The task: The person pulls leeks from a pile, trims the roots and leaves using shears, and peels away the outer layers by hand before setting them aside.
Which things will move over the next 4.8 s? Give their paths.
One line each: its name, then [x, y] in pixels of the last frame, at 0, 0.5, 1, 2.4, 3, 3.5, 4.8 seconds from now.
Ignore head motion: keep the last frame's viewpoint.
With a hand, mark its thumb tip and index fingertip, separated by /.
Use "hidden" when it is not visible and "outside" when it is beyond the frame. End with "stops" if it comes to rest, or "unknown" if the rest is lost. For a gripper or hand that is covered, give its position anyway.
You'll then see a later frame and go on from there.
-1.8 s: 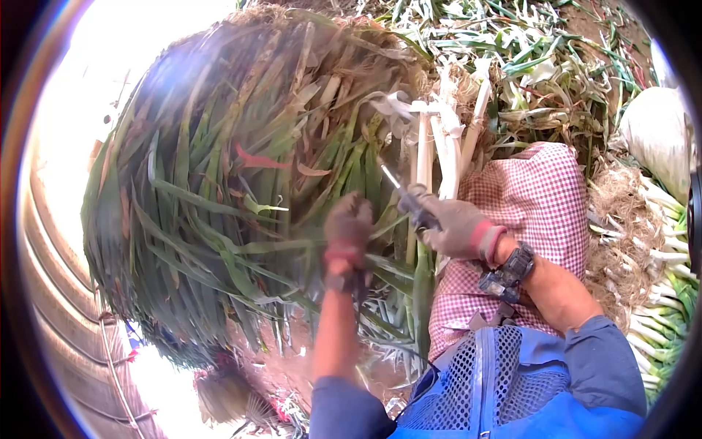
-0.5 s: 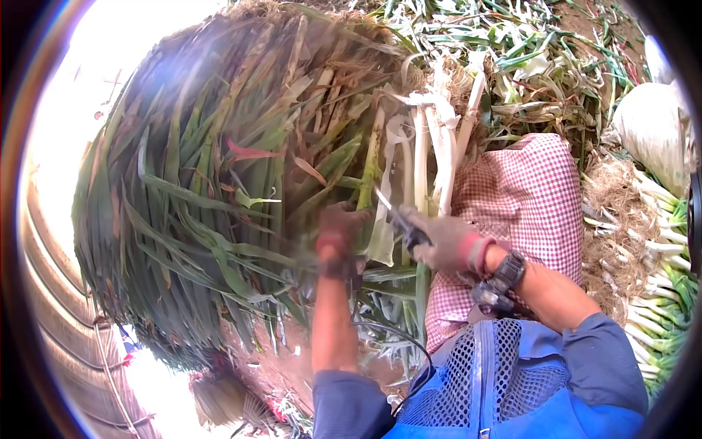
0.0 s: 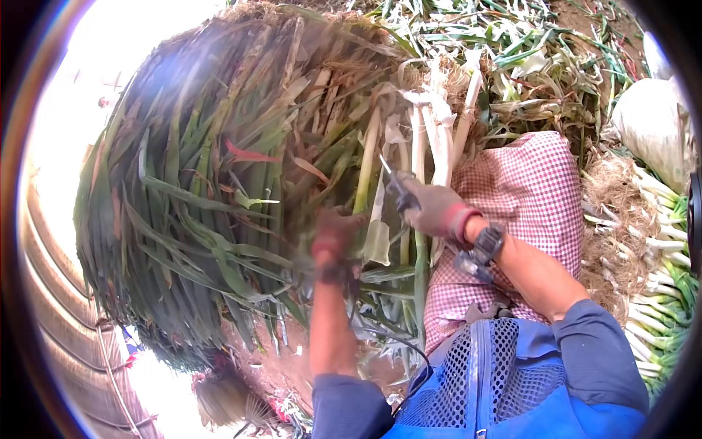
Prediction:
black air gun with metal nozzle: [400, 192] [393, 162] [423, 205] [408, 227] [435, 261] [444, 202] [447, 204]
single leek with long white stalk: [365, 176] [368, 191] [358, 195] [347, 201] [358, 191] [427, 204] [422, 180]
left hand: [362, 215]/[357, 214] [365, 231]/[360, 232] [357, 241]/[350, 242] [358, 250]/[350, 247] [364, 230]/[365, 231] [424, 266]/[413, 266] [379, 159]/[369, 147]
right hand: [411, 213]/[404, 175] [401, 174]/[400, 139] [432, 227]/[425, 185] [424, 244]/[406, 202] [449, 276]/[426, 234] [456, 229]/[445, 181] [460, 227]/[447, 183]

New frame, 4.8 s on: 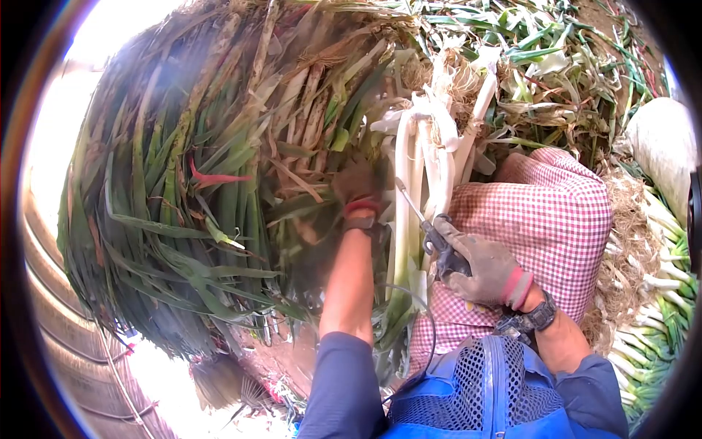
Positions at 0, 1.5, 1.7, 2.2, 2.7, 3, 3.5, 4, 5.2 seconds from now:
black air gun with metal nozzle: [441, 247] [432, 236] [431, 230] [430, 235] [523, 178] [532, 180] [516, 184] stops
leek with broad green leaves: [356, 137] [307, 104] [319, 126] [391, 118] [391, 118] [391, 118] [391, 118] [391, 118] hidden
bunch of peeled leeks: [430, 176] [430, 176] [430, 176] [430, 176] [430, 176] [430, 176] [430, 176] [432, 197] [401, 203]
left hand: [368, 168]/[357, 154] [264, 80]/[257, 70] [284, 46]/[269, 26] [395, 227]/[388, 214] [377, 200]/[367, 188] [396, 205]/[382, 197] [361, 205]/[351, 198] [410, 223]/[396, 212] [387, 230]/[393, 213]
right hand: [453, 275]/[444, 221] [440, 261]/[430, 206] [440, 256]/[431, 203] [441, 258]/[428, 204] [523, 194]/[536, 149] [532, 169]/[536, 161] [442, 192]/[465, 187] [456, 192]/[464, 186] [431, 212]/[424, 192]

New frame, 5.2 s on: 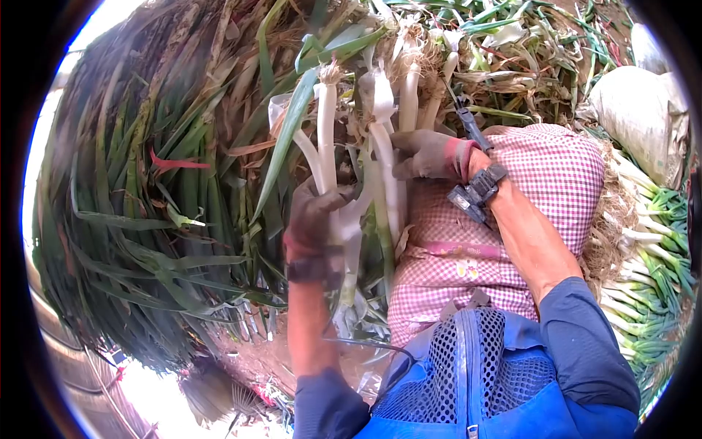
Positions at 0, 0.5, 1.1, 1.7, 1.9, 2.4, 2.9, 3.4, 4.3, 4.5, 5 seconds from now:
bunch of peeled leeks: [360, 165] [355, 179] [288, 227] [281, 237] [299, 183] [359, 144] [368, 152] [381, 155] [396, 202] [386, 207] [389, 203]
long green leek leaf with white end: [287, 132] [300, 142] [463, 94] [457, 122] [457, 122] [457, 122] [457, 122] [457, 122] hidden hidden hidden
left hand: [346, 191]/[351, 175] [365, 235]/[360, 207] [318, 250]/[314, 238] [300, 255]/[302, 237] [320, 214]/[323, 206] [354, 186]/[350, 156] [369, 209]/[364, 187] [379, 227]/[373, 192] [383, 250]/[373, 230] [389, 270]/[370, 227] [389, 263]/[376, 230]
right hand: [391, 171]/[383, 153] [364, 203]/[362, 194] outside [370, 146]/[386, 141] [351, 139]/[351, 135] [353, 154]/[363, 151] [360, 167]/[353, 171] [383, 182]/[365, 186] [377, 223]/[369, 211] [391, 229]/[383, 227] [383, 221]/[372, 215]

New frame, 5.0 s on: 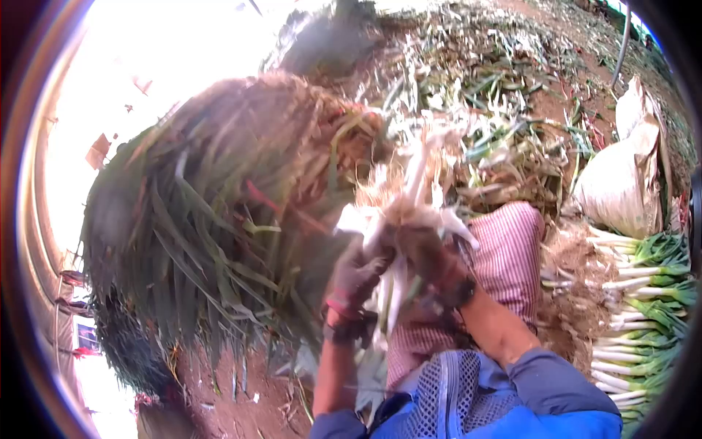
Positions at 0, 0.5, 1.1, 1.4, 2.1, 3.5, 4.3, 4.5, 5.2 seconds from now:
bunch of peeled leeks: [393, 230] [396, 243] [401, 229] [400, 227] [422, 244] [426, 248] [403, 222] [407, 215] [405, 225]
left hand: [388, 254]/[384, 238] [393, 281]/[388, 267] [412, 271]/[386, 228] [413, 283]/[383, 232] [422, 286]/[405, 249] [433, 274]/[414, 248] [406, 241]/[398, 221] [415, 237]/[408, 213] [409, 252]/[387, 234]
right hand: [388, 232]/[383, 232] [397, 228]/[387, 219] [400, 225]/[388, 226] [402, 223]/[390, 226] [485, 172]/[488, 179] [500, 136]/[507, 132] [414, 238]/[411, 243] [418, 240]/[413, 243] [398, 252]/[387, 234]

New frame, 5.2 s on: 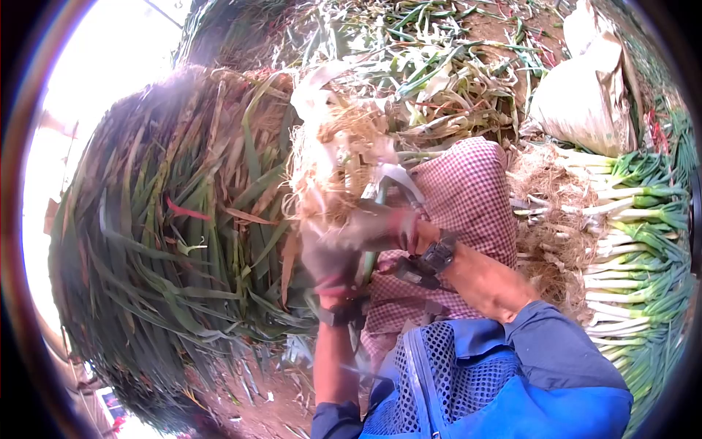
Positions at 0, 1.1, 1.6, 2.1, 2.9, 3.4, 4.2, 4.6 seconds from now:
bunch of peeled leeks: [335, 198] [245, 243] [265, 273] [227, 270] [281, 246] [344, 223] [370, 236] [370, 254]
clump of dry leek skins: [346, 137] [338, 102] [334, 102] [445, 43] hidden hidden hidden hidden
left hand: [351, 224]/[320, 211] [277, 287]/[260, 263] [288, 323]/[271, 294] [264, 319]/[248, 298] [317, 290]/[310, 281] [359, 260]/[348, 241] [379, 246]/[390, 243] [385, 249]/[386, 225]
right hand: [331, 236]/[313, 217] [332, 82]/[313, 56] [355, 60]/[356, 63] [446, 28]/[430, 24] [239, 132]/[236, 95] [332, 146]/[332, 132] [383, 242]/[353, 239] [379, 229]/[365, 219]

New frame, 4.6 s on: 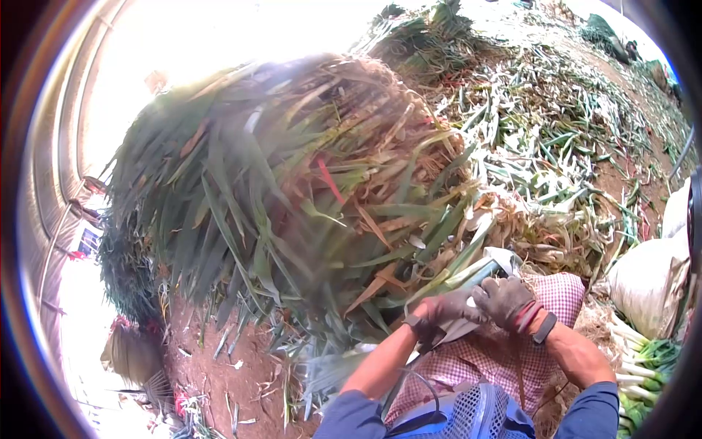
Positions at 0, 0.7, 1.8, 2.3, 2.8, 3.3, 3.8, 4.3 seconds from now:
bunch of peeled leeks: [466, 318] [448, 319] [652, 166] [666, 199] [668, 272] [666, 311] [655, 286] [659, 296]
left hand: [483, 320]/[490, 304] [465, 325]/[474, 301] [442, 288]/[442, 270] [480, 263]/[479, 251] [547, 247]/[546, 236] [599, 279]/[601, 269] [609, 324]/[611, 315] [458, 226]/[456, 208]

